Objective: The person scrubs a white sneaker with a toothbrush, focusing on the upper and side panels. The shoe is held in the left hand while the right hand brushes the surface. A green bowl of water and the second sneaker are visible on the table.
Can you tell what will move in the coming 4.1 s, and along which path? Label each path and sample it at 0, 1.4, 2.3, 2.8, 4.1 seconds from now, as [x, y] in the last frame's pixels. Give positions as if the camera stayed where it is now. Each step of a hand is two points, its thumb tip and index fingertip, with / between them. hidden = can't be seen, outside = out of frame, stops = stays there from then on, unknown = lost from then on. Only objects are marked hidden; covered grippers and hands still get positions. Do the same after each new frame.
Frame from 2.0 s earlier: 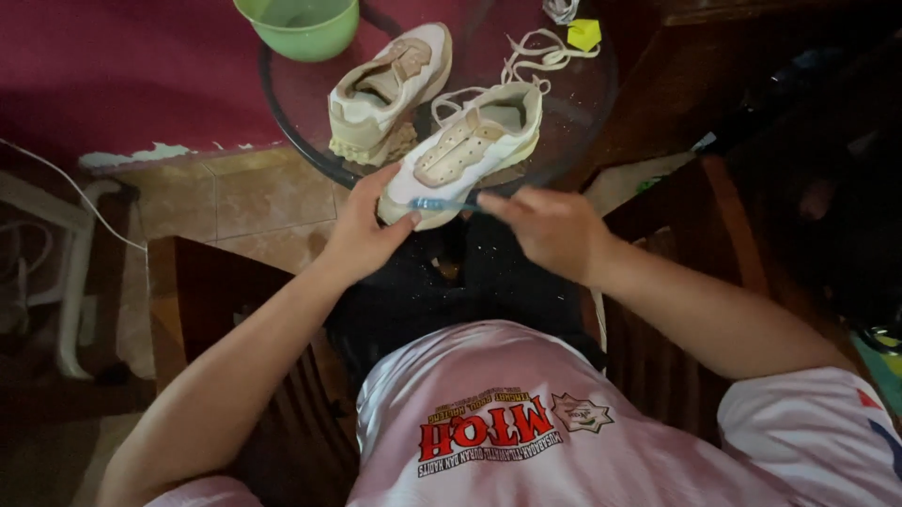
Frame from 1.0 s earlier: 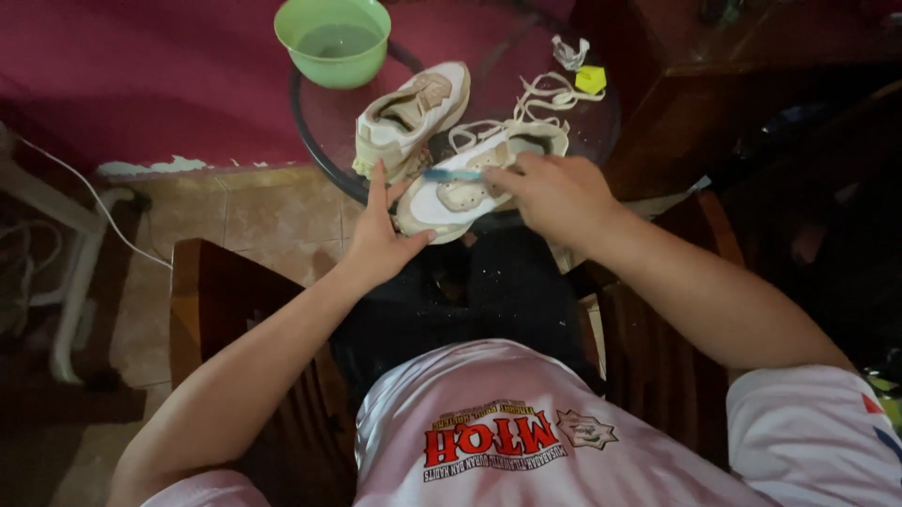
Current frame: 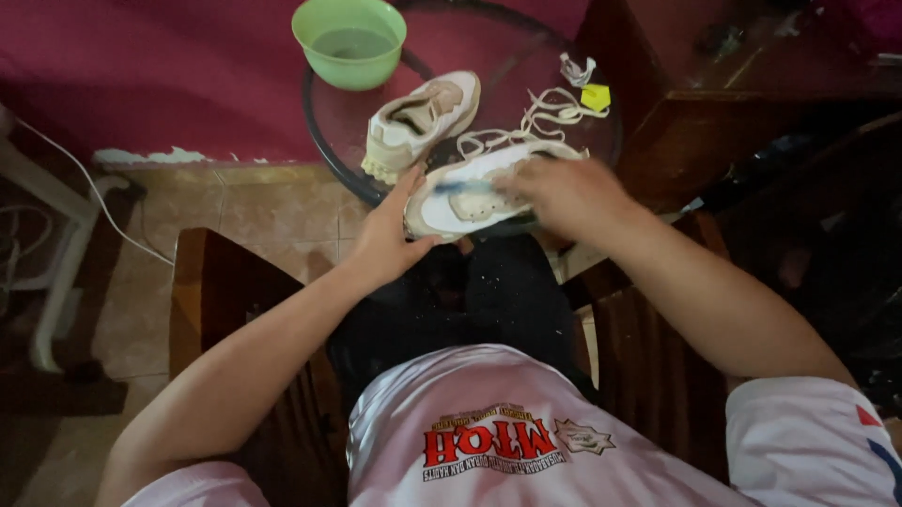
blue toothbrush: [475, 186] [496, 169] [523, 174] [503, 175] [582, 197]
left hand: [439, 241]/[412, 164] [440, 235]/[425, 174] [435, 244]/[431, 192] [436, 241]/[430, 187] [434, 247]/[436, 202]
right hand: [532, 198]/[507, 192] [545, 187]/[519, 179] [572, 163]/[536, 160] [553, 167]/[520, 164] [622, 204]/[603, 193]

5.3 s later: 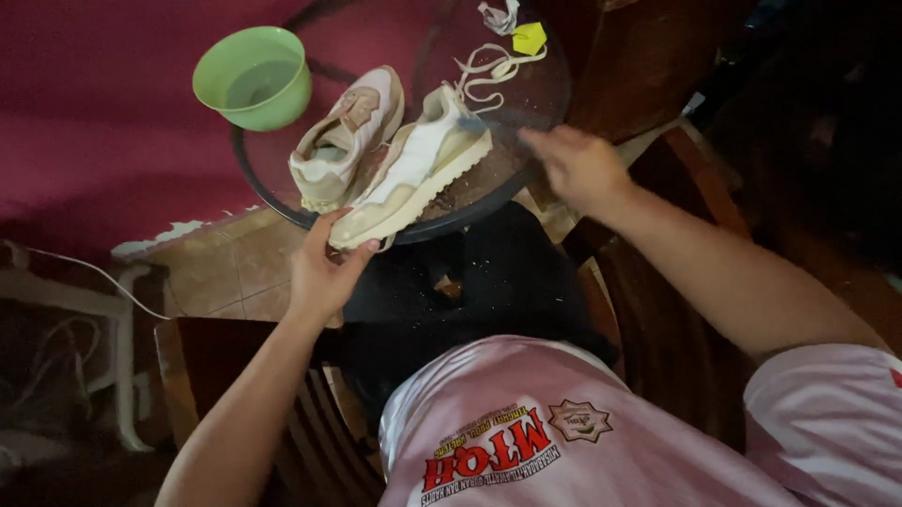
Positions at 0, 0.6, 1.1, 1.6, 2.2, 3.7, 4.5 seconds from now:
unlaced white and beige sneaker: [414, 170] [411, 168] [412, 168] [416, 178] [417, 185] [438, 187] [430, 195]
blue toothbrush: [498, 130] [514, 120] [501, 150] [506, 125] [513, 131] [430, 229] [410, 181]
left hand: [373, 240]/[348, 209] [378, 238]/[353, 206] [376, 236]/[350, 202] [383, 246]/[355, 205] [375, 237]/[338, 199] [392, 242]/[358, 209] [393, 243]/[358, 210]
right hand: [545, 156]/[521, 139] [560, 144]/[536, 128] [549, 169]/[525, 149] [543, 151]/[523, 133] [553, 150]/[534, 134] [497, 225]/[456, 223] [484, 207]/[458, 195]

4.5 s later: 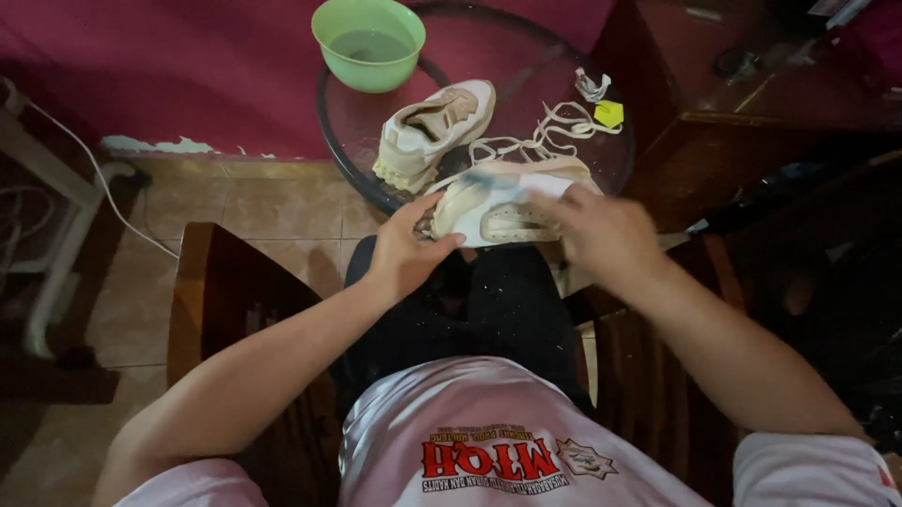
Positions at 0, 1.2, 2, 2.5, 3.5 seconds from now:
blue toothbrush: [503, 184] [478, 226] [508, 210] [535, 184] [570, 180]
right hand: [562, 233]/[541, 214] [551, 250]/[504, 222] [559, 251]/[526, 217] [581, 234]/[548, 197] [605, 222]/[585, 202]

